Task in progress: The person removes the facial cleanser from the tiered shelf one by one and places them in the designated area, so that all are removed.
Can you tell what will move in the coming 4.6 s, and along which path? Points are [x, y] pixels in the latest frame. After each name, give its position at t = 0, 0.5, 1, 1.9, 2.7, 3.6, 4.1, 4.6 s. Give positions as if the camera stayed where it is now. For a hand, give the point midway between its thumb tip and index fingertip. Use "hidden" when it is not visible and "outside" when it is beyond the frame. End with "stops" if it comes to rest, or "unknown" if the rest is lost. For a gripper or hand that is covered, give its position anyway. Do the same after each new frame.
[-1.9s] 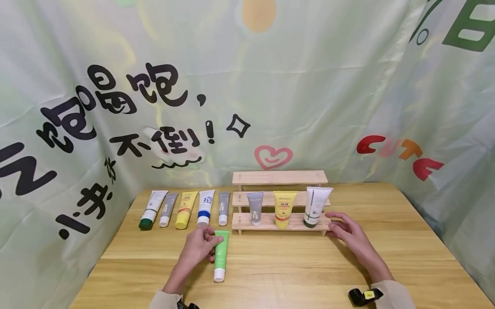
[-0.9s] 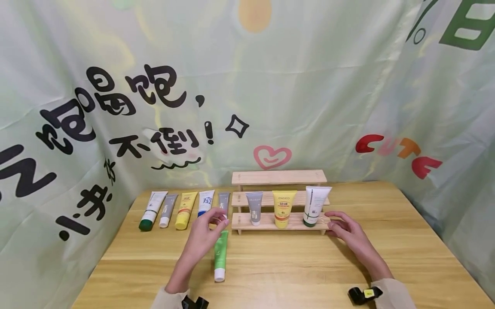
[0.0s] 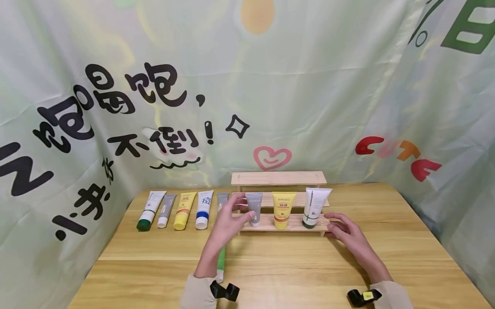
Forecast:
gray cleanser tube with white cap: [254, 209] [255, 208] [254, 208] [245, 204] [220, 215] [202, 241] [200, 252] [198, 257]
left hand: [256, 205] [261, 208] [261, 208] [249, 202] [223, 211] [203, 230] [203, 241] [201, 247]

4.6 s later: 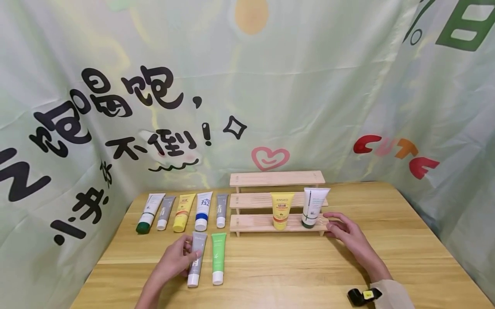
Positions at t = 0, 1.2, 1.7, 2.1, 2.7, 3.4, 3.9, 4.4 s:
left hand: [201, 248] [196, 239] [214, 224] [229, 210] [249, 205] [271, 200] [278, 200] [280, 204]

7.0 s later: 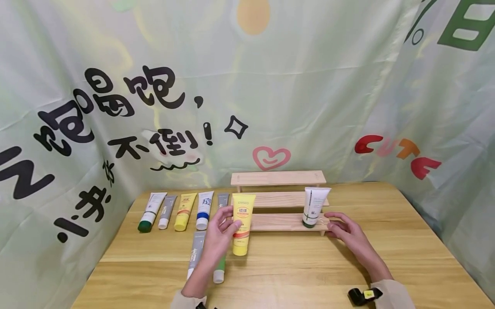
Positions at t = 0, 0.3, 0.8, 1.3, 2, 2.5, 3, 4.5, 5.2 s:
yellow cleanser tube: [242, 223] [233, 227] [213, 229] [202, 235] [183, 246] [179, 253] [173, 259] stops
left hand: [242, 216] [231, 215] [210, 215] [200, 220] [181, 229] [180, 236] [175, 241] [176, 220] [211, 208]

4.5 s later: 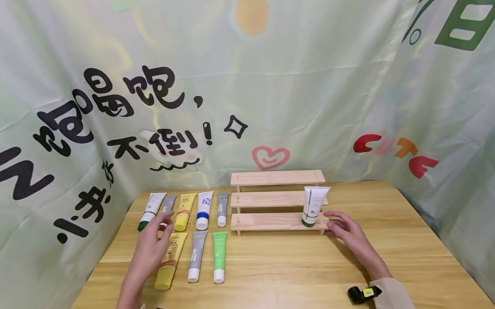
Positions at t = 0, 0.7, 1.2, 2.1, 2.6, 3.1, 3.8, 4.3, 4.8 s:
white cleanser tube with dark green cap: [313, 206] [313, 206] [313, 206] [313, 206] [313, 206] [313, 206] [314, 206] [313, 206] [302, 208]
left hand: [176, 220] [211, 208] [229, 211] [266, 211] [283, 209] [302, 203] [317, 201] [317, 202] [306, 202]

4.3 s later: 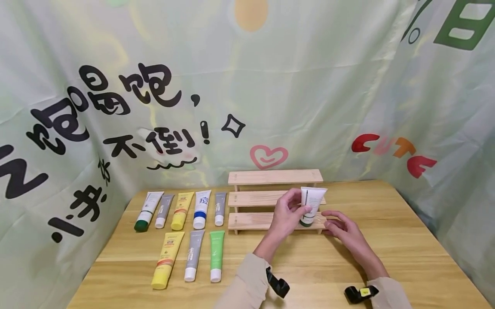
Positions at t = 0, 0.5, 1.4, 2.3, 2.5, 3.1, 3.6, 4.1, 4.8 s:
white cleanser tube with dark green cap: [310, 206] [299, 208] [274, 207] [239, 214] [231, 214] [212, 218] [192, 228] [172, 230] [146, 239]
left hand: [315, 201] [303, 202] [276, 199] [238, 203] [229, 200] [205, 202] [187, 209] [169, 210] [147, 218]

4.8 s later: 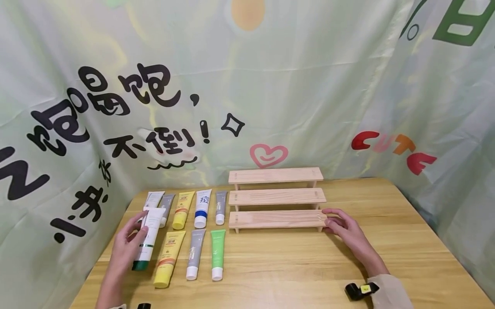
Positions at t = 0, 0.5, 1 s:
white cleanser tube with dark green cap: [148, 239] [146, 256] [143, 259]
left hand: [149, 218] [149, 235] [150, 238]

